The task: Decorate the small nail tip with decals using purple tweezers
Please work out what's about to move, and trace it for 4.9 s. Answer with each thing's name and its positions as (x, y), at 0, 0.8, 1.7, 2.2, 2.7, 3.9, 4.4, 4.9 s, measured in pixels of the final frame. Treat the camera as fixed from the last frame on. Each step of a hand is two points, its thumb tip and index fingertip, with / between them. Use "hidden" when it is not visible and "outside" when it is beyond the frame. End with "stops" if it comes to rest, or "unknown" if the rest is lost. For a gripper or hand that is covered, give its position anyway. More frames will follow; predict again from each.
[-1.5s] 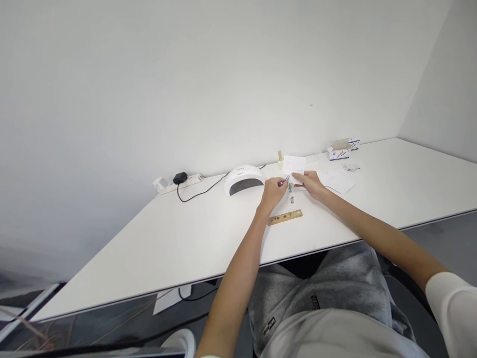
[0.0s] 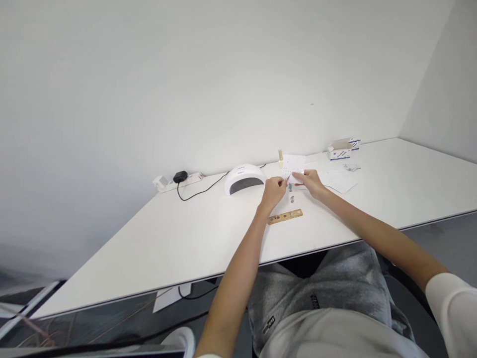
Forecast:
left hand: (285, 180)/(287, 188) (284, 177)/(286, 186) (282, 176)/(287, 176) (287, 181)/(288, 184) (286, 182)/(286, 186) stops

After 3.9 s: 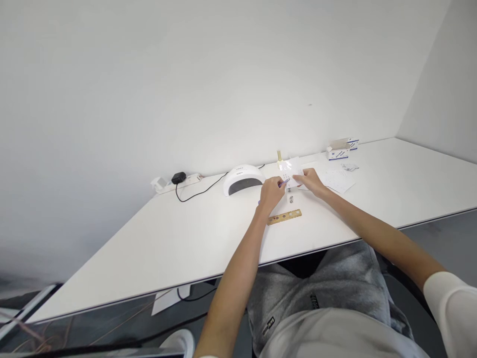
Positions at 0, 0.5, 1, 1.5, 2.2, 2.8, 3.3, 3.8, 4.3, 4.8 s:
purple tweezers: (282, 184) (282, 184) (281, 184) (281, 184) (281, 183) (281, 182) (281, 182) (278, 179) stops
white decal sheet: (291, 170) (287, 172) (288, 173) (288, 173) (288, 171) (287, 171) (288, 171) (297, 177) stops
left hand: (285, 183)/(285, 187) (284, 183)/(284, 188) (284, 183)/(284, 189) (285, 183)/(284, 188) (285, 180)/(285, 187) (283, 180)/(285, 186) (284, 181)/(285, 186) (281, 177)/(283, 183) (277, 175)/(279, 180) (278, 175)/(279, 180)
right hand: (292, 176)/(294, 179) (290, 176)/(294, 180) (290, 177)/(294, 180) (290, 177)/(294, 179) (292, 175)/(293, 179) (292, 175)/(295, 179) (292, 174)/(295, 180) (303, 176)/(306, 171) (296, 202)/(292, 197) (292, 204)/(291, 200)

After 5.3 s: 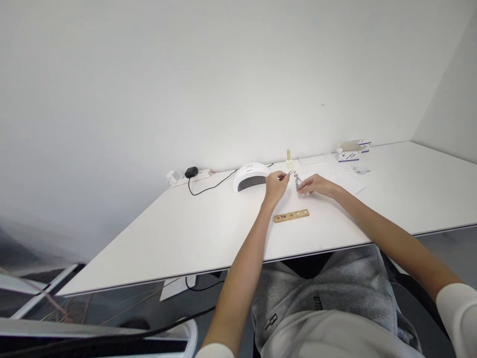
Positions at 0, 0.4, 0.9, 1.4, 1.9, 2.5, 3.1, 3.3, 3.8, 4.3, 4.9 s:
nail tip on small stand: (299, 188) (300, 176) (301, 175) (300, 174) (300, 175) (300, 175) (300, 175) (300, 175) (301, 175) (298, 181) (297, 183)
left hand: (288, 174)/(290, 180) (295, 175)/(293, 180) (297, 174)/(294, 179) (297, 175)/(294, 180) (298, 175)/(294, 180) (298, 174)/(294, 180) (297, 174)/(294, 180) (296, 174)/(293, 180) (296, 174)/(293, 179) (286, 165)/(284, 167) (284, 164)/(279, 167)
right hand: (299, 193)/(298, 191) (303, 179)/(303, 177) (303, 176)/(303, 175) (302, 176)/(303, 174) (302, 176)/(303, 175) (301, 176)/(302, 175) (301, 176)/(303, 174) (301, 176)/(302, 174) (302, 176)/(302, 174) (298, 184)/(298, 183) (297, 186)/(296, 185)

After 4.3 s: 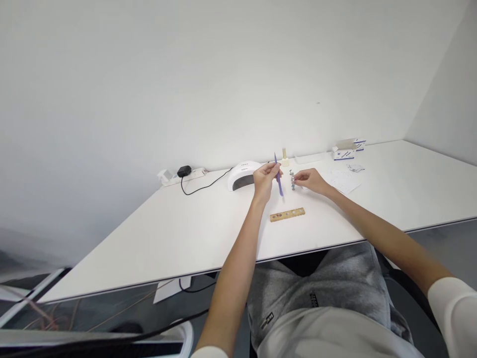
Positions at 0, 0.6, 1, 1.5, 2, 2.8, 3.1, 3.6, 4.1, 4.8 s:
purple tweezers: (279, 177) (274, 169) (273, 170) (274, 170) (271, 169) (272, 169) (272, 169) (271, 168) (271, 169) (275, 170)

